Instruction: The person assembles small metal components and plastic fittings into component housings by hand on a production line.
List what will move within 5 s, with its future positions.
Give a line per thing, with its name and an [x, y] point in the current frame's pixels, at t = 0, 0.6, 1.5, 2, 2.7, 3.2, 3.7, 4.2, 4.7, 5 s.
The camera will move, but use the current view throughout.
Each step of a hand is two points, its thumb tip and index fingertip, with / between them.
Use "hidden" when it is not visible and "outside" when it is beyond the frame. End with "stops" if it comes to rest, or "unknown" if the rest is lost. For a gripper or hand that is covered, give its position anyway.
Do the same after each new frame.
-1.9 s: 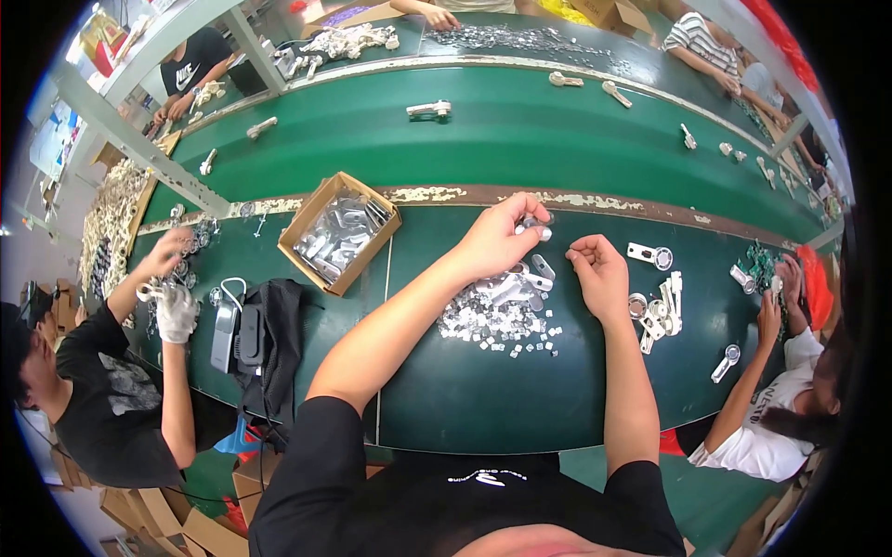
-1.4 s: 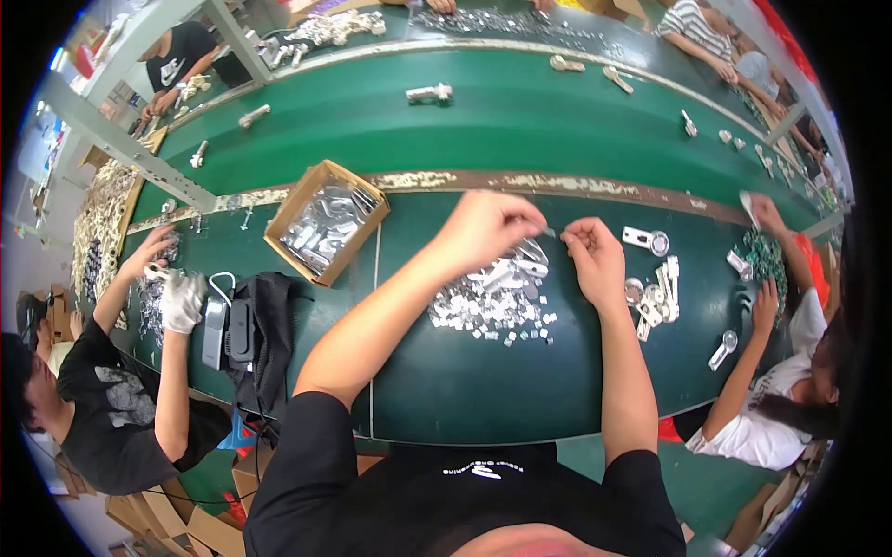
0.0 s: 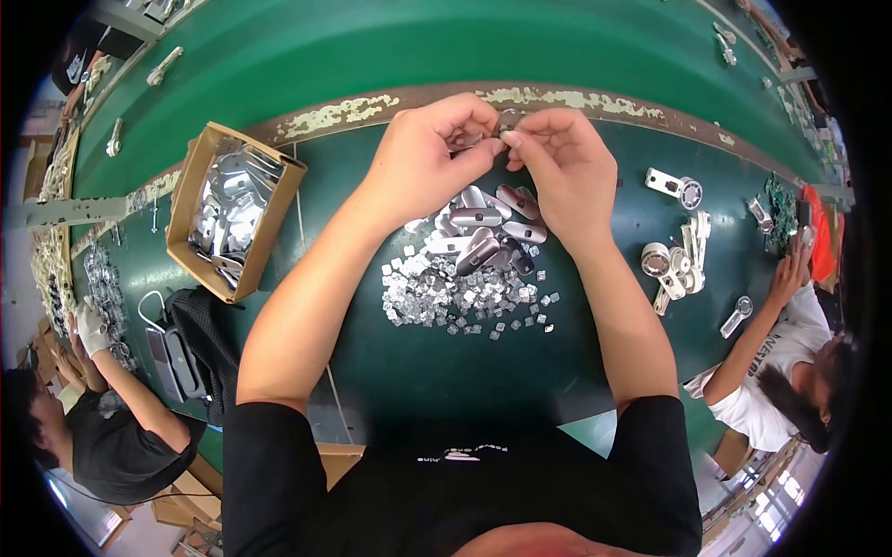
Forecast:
white plastic fan housing: [673, 188] [673, 188] [673, 188] [674, 187] [675, 185] [625, 190] [592, 147] [572, 35] [506, 54] [497, 58]
oval silver cover plate: [507, 123] [518, 126] [529, 98] [506, 87] [493, 74] [490, 93] [489, 91] [474, 79] [469, 84] [469, 84]
left hand: [494, 149]/[488, 134] [513, 144]/[502, 138] [517, 109]/[507, 105] [505, 97]/[500, 91] [488, 84]/[492, 81] [488, 101]/[489, 99] [489, 86]/[491, 88] [477, 71]/[477, 80] [469, 80]/[476, 76] [460, 76]/[479, 82]
right hand: [513, 135]/[521, 128] [524, 138]/[522, 135] [539, 12]/[539, 16] [552, 43]/[557, 28] [668, 195]/[663, 164] [645, 161]/[677, 181] [605, 126]/[607, 110] [605, 19]/outside [531, 29]/outside [521, 33]/[497, 7]

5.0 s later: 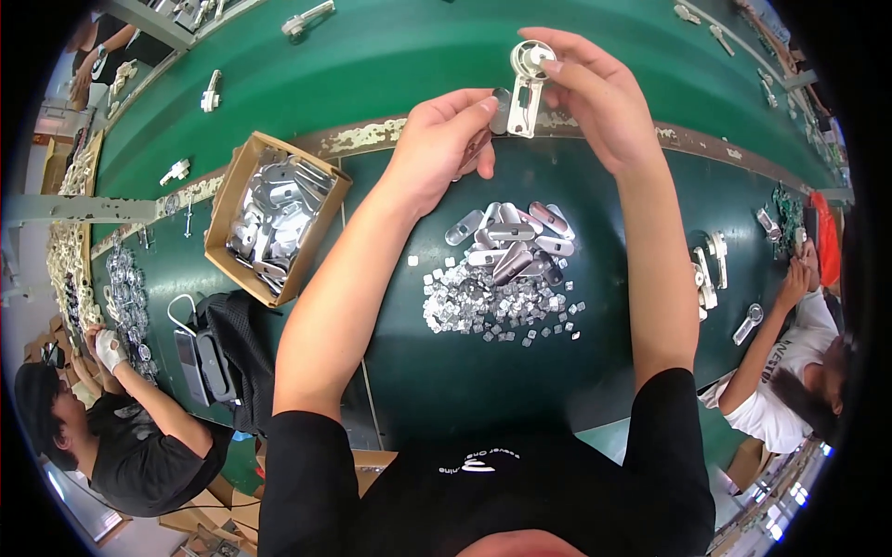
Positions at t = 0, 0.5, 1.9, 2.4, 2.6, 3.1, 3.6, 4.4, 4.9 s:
white plastic fan housing: [527, 88] [500, 96] [500, 90] [499, 89] [504, 95] [518, 78] [506, 94] hidden hidden
oval silver cover plate: hidden hidden hidden hidden hidden hidden hidden [442, 130] [474, 101]
left hand: [491, 102]/[508, 107] [478, 89]/[513, 104] [505, 117]/[504, 107] [508, 117]/[500, 111] [513, 122]/[507, 119] [512, 121]/[505, 119] [498, 133]/[495, 142] [423, 72]/[449, 75] [452, 74]/[476, 73]
right hand: [547, 63]/[525, 38] [523, 72]/[503, 47] [517, 75]/[504, 52] [515, 79]/[499, 49] [514, 89]/[499, 57] [530, 78]/[516, 39] [498, 89]/[482, 55] [479, 138]/[481, 128] [495, 97]/[494, 93]

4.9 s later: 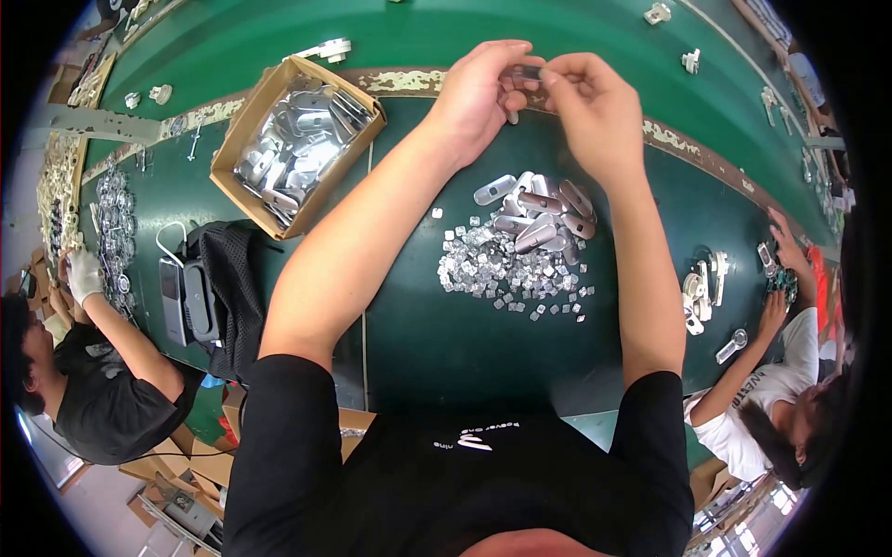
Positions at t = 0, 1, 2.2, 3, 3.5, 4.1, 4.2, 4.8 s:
white plastic fan housing: [325, 52] [325, 52] [325, 52] [325, 52] outside [594, 98] [584, 97] [572, 90]
oval silver cover plate: [525, 72] [539, 45] [545, 70] [600, 123] [559, 79] [564, 109] [562, 111] [566, 102]
left hand: [512, 42]/[531, 48] [539, 42]/[547, 43] [543, 77]/[547, 76] [586, 140]/[585, 130] [565, 81]/[559, 87] [564, 96]/[566, 99] [563, 99]/[566, 101] [557, 77]/[569, 98]
right hand: [548, 73]/[546, 70] [453, 220]/[458, 210] [562, 83]/[554, 70] [517, 42]/[511, 9] [650, 30]/[634, 4] [581, 54]/[578, 52] [574, 55]/[572, 52] [573, 46]/[567, 43]

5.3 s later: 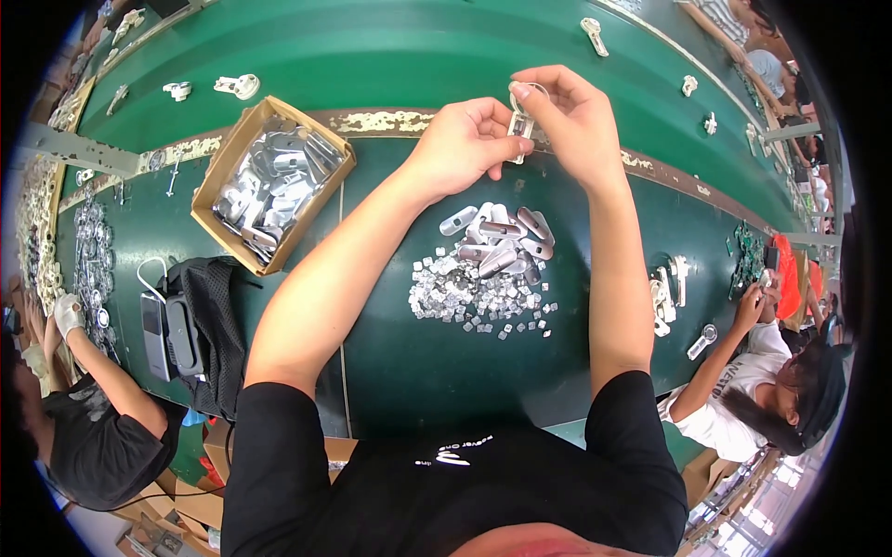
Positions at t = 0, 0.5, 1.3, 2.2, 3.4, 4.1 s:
white plastic fan housing: [521, 125] [525, 114] [677, 107] stops
left hand: [530, 143]/[521, 137] [521, 139]/[514, 126] [484, 71]/[473, 77] [505, 93]/[503, 90] [499, 105]/[498, 93] [507, 112]/[502, 98]
right hand: [519, 89]/[517, 82] [513, 103]/[520, 80] [517, 108]/[525, 91] [514, 106]/[510, 99] [513, 149]/[516, 141] [508, 96]/[512, 94]

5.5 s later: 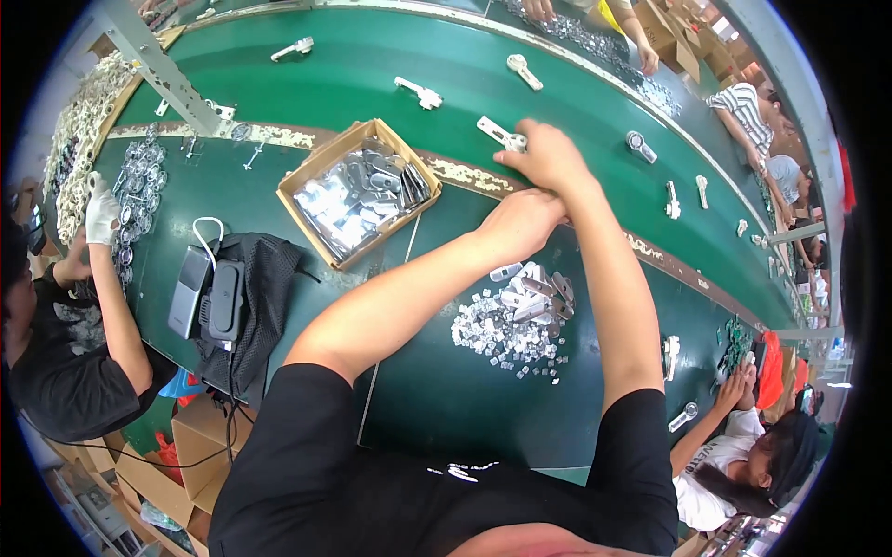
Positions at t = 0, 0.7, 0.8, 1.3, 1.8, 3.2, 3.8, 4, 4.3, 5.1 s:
white plastic fan housing: [503, 135] [638, 179] [633, 194] [604, 193] [583, 194] [590, 192] [594, 201] [594, 195] [594, 198] [604, 208]
oval silver cover plate: hidden [563, 213] [561, 213] [559, 199] [563, 205] [557, 184] [564, 196] [567, 191] [563, 195] [561, 203]
left hand: [562, 219]/[566, 213] [567, 199]/[571, 207] [570, 205]/[574, 213] [559, 197]/[568, 200] [553, 190]/[573, 200] [538, 185]/[539, 170] [551, 205]/[552, 183] [561, 196]/[558, 178] [553, 188]/[552, 184] [551, 200]/[553, 193]
right hand: [509, 155]/[525, 133] [626, 193]/[618, 169] [622, 206]/[618, 176] [598, 183]/[595, 168] [574, 175]/[571, 162] [587, 219]/[593, 198] [570, 218]/[570, 187] [573, 207]/[572, 186] [568, 209]/[566, 190] [570, 211]/[570, 201]

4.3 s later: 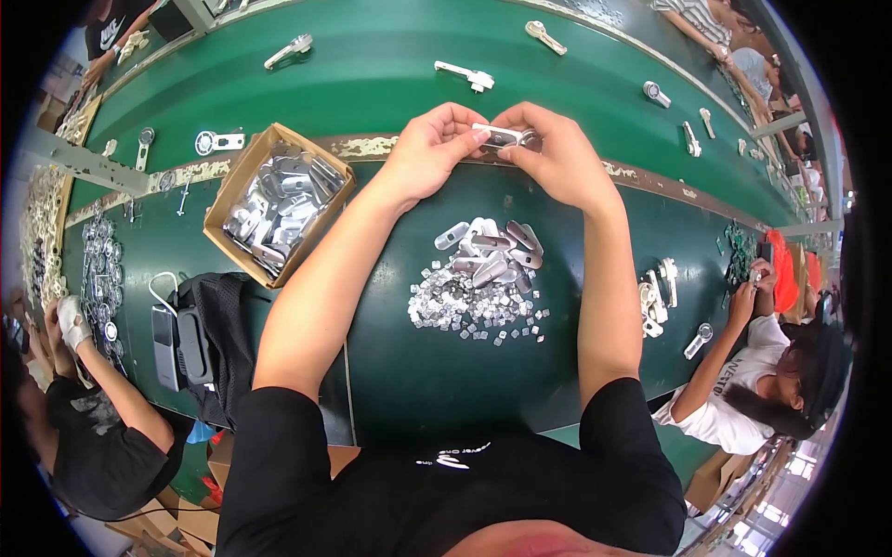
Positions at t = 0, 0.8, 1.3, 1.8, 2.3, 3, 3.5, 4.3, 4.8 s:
white plastic fan housing: [505, 136] [513, 142] [515, 140] [513, 142] [598, 110] hidden hidden hidden hidden
white plastic fan housing: [464, 75] [464, 75] [464, 75] [464, 75] [464, 75] [571, 92] [624, 198] hidden hidden
left hand: [486, 132]/[485, 127] [487, 146]/[489, 137] [489, 145]/[491, 137] [486, 145]/[489, 138] [490, 137]/[479, 115] [488, 236]/[494, 205] [483, 234]/[485, 223] [500, 168]/[498, 162] [497, 172]/[505, 157]
right hand: [508, 150]/[501, 130] [511, 152]/[509, 141] [519, 150]/[511, 142] [517, 152]/[510, 144] [598, 116]/[612, 96] [587, 99]/[588, 84] [674, 94]/[665, 107] [564, 282]/[566, 279] [596, 268]/[596, 259]

